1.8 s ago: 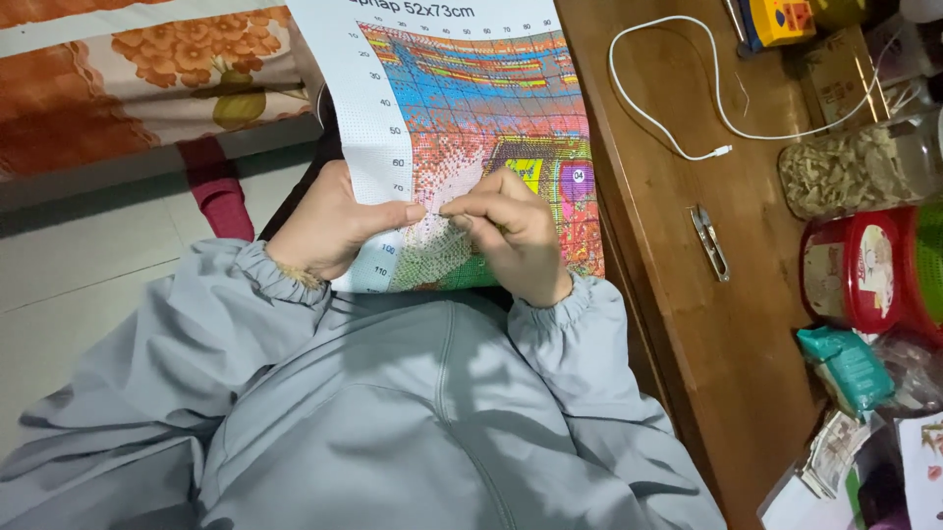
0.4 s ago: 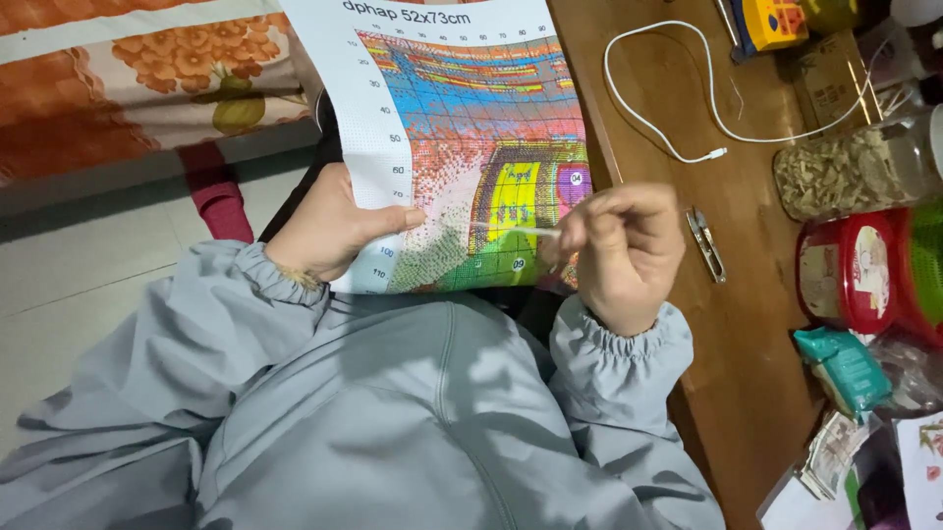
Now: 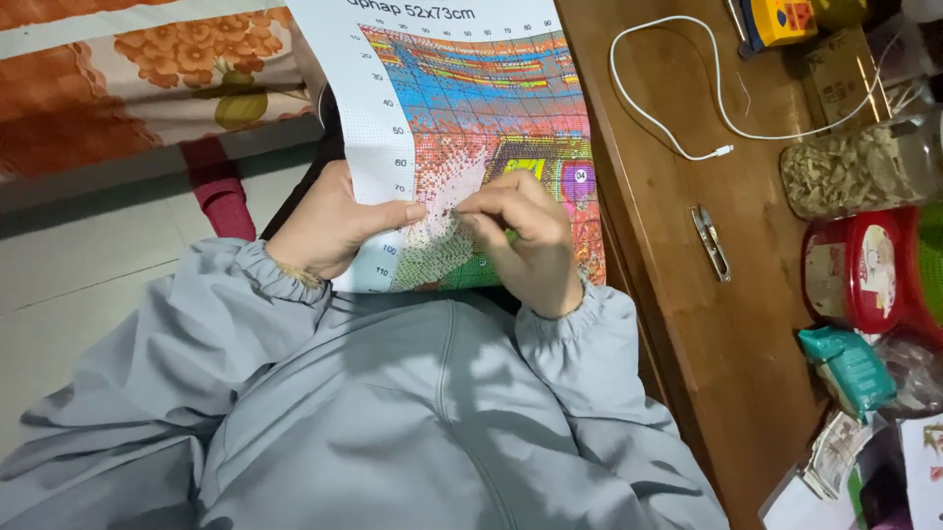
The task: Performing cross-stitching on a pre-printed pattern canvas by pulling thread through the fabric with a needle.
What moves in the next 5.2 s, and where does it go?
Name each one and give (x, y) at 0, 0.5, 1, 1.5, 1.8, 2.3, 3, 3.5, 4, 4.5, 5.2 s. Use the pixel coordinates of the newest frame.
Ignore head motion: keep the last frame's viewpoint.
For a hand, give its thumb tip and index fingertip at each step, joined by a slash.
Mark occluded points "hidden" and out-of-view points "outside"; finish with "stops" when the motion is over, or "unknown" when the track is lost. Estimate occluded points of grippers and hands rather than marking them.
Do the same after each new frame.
needle with pale thread: (451, 212) (551, 292) (445, 214) (440, 212) (443, 217) (441, 214) (439, 216) (423, 217) (518, 213) (480, 215) (441, 210)
right hand: (468, 210)/(458, 209) (595, 311)/(589, 309) (464, 215)/(448, 213) (459, 216)/(448, 211) (453, 212)/(443, 211) (459, 212)/(448, 210) (457, 214)/(446, 211) (433, 219)/(418, 214) (558, 219)/(553, 216) (495, 216)/(482, 211) (465, 213)/(442, 207)

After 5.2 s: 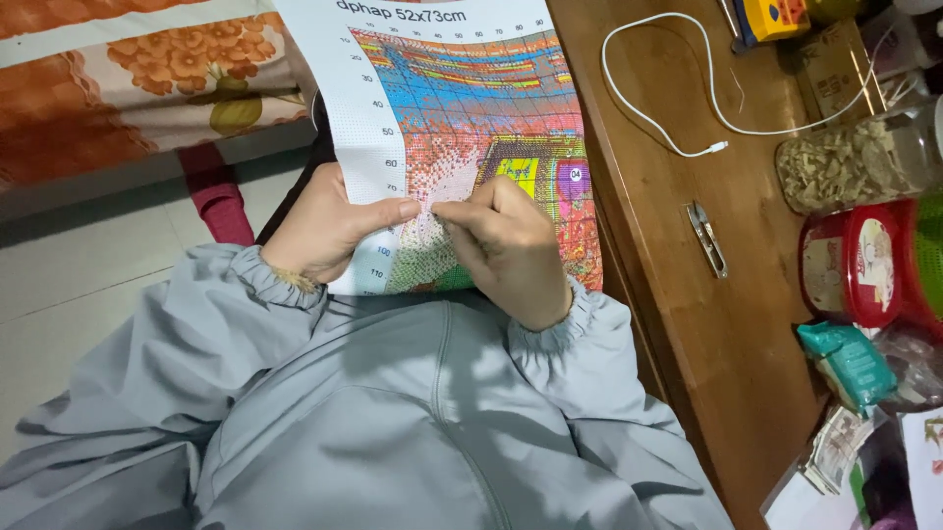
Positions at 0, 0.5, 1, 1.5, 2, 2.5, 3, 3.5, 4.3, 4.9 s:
needle with pale thread: (432, 211) (433, 215) (432, 216) (431, 217) (427, 216) (446, 211) (520, 266) (429, 211) stops
right hand: (456, 214)/(432, 208) (453, 211)/(437, 211) (452, 214)/(438, 211) (450, 216)/(438, 212) (435, 214)/(429, 209) (483, 202)/(478, 198) (550, 254)/(555, 250) (452, 214)/(432, 209) (451, 208)/(436, 205) (443, 210)/(435, 205)

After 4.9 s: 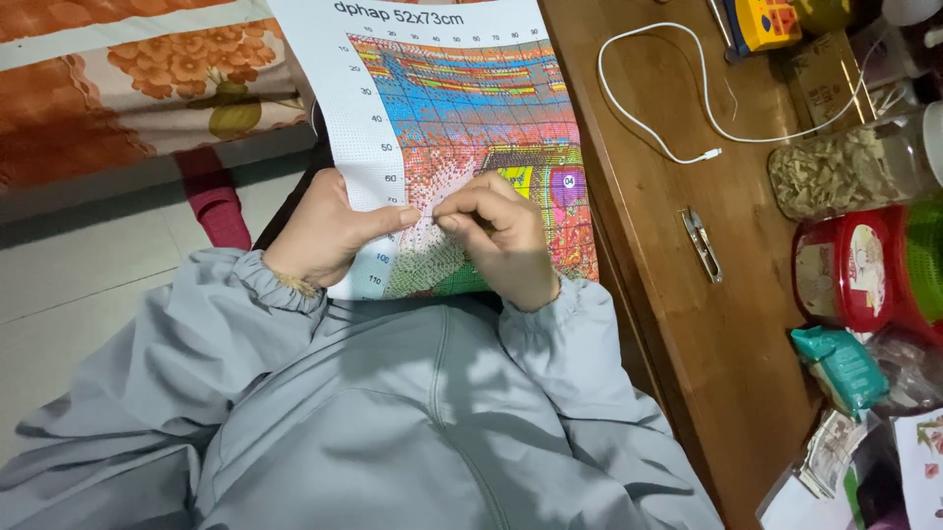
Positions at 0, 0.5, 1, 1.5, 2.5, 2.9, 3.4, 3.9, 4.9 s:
needle with pale thread: (430, 216) (415, 221) (404, 219) (497, 211) (432, 212) (431, 212) (435, 214) (432, 215) (531, 234)
right hand: (442, 215)/(434, 209) (432, 218)/(421, 220) (410, 212)/(409, 213) (547, 211)/(534, 207) (451, 215)/(439, 214) (454, 213)/(438, 214) (454, 207)/(439, 210) (445, 211)/(437, 205) (567, 235)/(570, 242)

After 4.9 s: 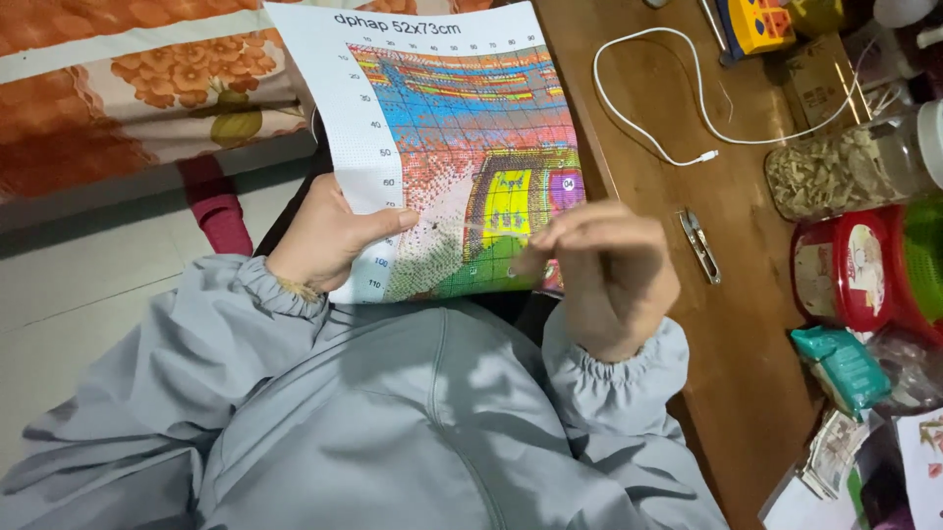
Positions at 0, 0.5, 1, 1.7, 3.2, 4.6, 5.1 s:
needle with pale thread: (528, 238) (447, 229) (429, 217) (432, 220) (489, 245) (431, 217) (431, 218)
right hand: (563, 239)/(566, 246) (462, 228)/(454, 227) (451, 220)/(434, 214) (450, 218)/(438, 214) (505, 250)/(498, 255) (448, 214)/(438, 210) (448, 216)/(436, 211)

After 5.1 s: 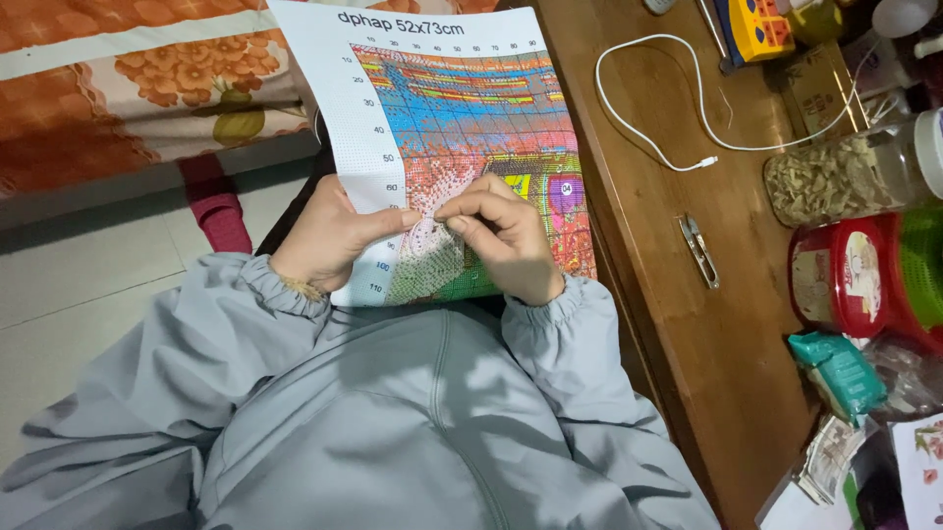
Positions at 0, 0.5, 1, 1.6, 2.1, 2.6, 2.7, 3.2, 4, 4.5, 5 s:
needle with pale thread: (433, 219) (432, 217) (414, 215) (495, 228) (482, 320) (433, 213) (432, 214) (429, 215) (430, 216) (428, 214) (414, 208)
right hand: (450, 218)/(439, 213) (445, 216)/(436, 210) (418, 205)/(419, 206) (549, 230)/(532, 223) (499, 325)/(487, 340) (454, 218)/(439, 210) (454, 217)/(435, 210) (454, 220)/(435, 212) (445, 225)/(434, 215) (443, 219)/(435, 215) (425, 207)/(414, 194)

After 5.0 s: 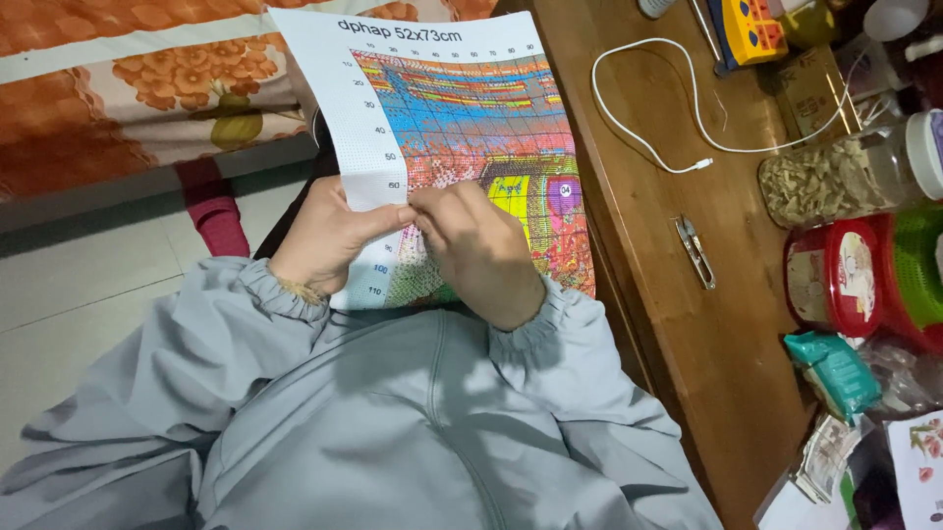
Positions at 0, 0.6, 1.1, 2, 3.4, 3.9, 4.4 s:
needle with pale thread: (411, 211) (428, 215) (429, 218) (413, 215) (539, 182) (430, 219) (427, 216)
right hand: (423, 210)/(411, 196) (435, 218)/(435, 204) (443, 223)/(438, 215) (415, 211)/(412, 203) (585, 161)/(591, 161) (455, 219)/(435, 218) (450, 220)/(435, 219)

